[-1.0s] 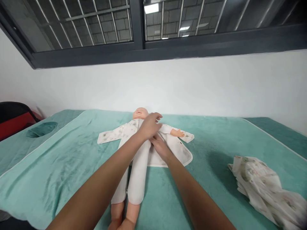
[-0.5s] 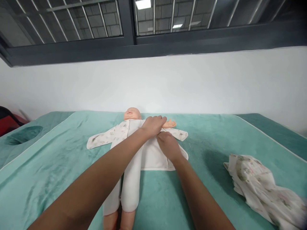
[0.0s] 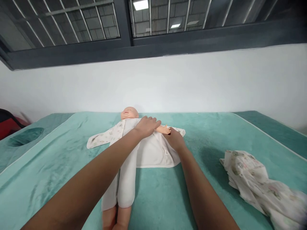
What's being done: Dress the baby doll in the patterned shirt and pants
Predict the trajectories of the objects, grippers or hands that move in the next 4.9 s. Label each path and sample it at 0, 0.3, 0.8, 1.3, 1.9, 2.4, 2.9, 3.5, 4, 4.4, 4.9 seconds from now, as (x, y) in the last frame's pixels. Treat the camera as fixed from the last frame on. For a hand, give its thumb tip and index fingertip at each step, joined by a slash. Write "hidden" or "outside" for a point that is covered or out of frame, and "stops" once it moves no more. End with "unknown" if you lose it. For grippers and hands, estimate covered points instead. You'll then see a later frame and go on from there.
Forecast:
patterned baby shirt: (139, 142) (139, 142) (139, 136) (127, 136) (133, 136) (121, 137) (112, 137) (112, 138) (104, 139) (111, 143) (104, 150)
left hand: (151, 127)/(155, 127) (148, 126)/(150, 127) (158, 130)/(159, 126) unknown
right hand: (164, 134)/(166, 135) (175, 122)/(176, 128) (158, 128)/(154, 121) (134, 155)/(129, 139) (147, 139)/(146, 138) (154, 136)/(155, 138) (137, 128)/(139, 129) (127, 119)/(130, 122) (124, 152)/(124, 137) (127, 162)/(124, 163) (127, 181)/(118, 173)

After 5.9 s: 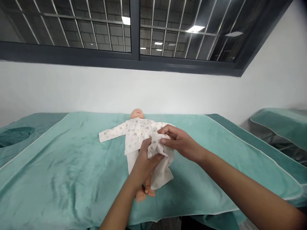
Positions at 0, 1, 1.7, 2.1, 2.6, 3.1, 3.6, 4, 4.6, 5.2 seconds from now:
patterned baby pants: (160, 157) (151, 157) (149, 168) (154, 156) (151, 157) (148, 161) (135, 172) (137, 209) (143, 201) (147, 189)
left hand: (159, 153)/(155, 140) (140, 133)/(130, 136) (150, 113)/(149, 116) (141, 117)/(140, 114) (146, 131)/(148, 124) (139, 155)/(142, 135) (139, 143)/(139, 134) (141, 186)/(144, 180) (152, 196)/(153, 181) (152, 176)/(154, 171)
right hand: (161, 139)/(162, 137) (156, 144)/(156, 144) (166, 142)/(155, 142) (164, 127)/(149, 136) (158, 121)/(147, 129) (158, 143)/(140, 139) (150, 159)/(135, 155) (152, 191)/(143, 181) (160, 178)/(161, 176) (160, 163)/(157, 156)

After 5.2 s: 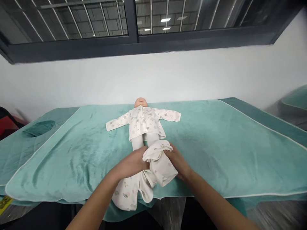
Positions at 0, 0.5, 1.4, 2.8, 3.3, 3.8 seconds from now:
patterned baby pants: (148, 172) (145, 160) (136, 155) (145, 154) stops
left hand: (151, 161)/(154, 157) (144, 142)/(147, 139) (133, 127)/(135, 129) (139, 144)/(141, 136) (138, 140)/(142, 134) (137, 137)/(142, 134)
right hand: (161, 150)/(158, 143) (162, 143)/(158, 138) (154, 141)/(149, 134) (138, 136)/(133, 134) (139, 135)/(134, 135) (141, 138)/(138, 138)

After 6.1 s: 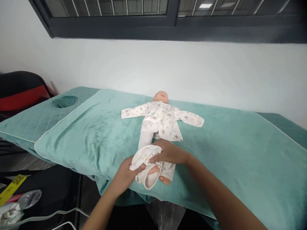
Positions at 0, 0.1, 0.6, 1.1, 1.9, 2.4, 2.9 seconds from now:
patterned baby pants: (151, 164) (150, 161) (151, 156) (154, 160) (152, 157) (153, 165) (152, 158)
left hand: (144, 162)/(145, 160) (141, 156)/(141, 153) (137, 140)/(139, 136) (153, 134)/(155, 127) (143, 139)/(143, 140) (140, 157)/(140, 156) (145, 141)/(143, 139)

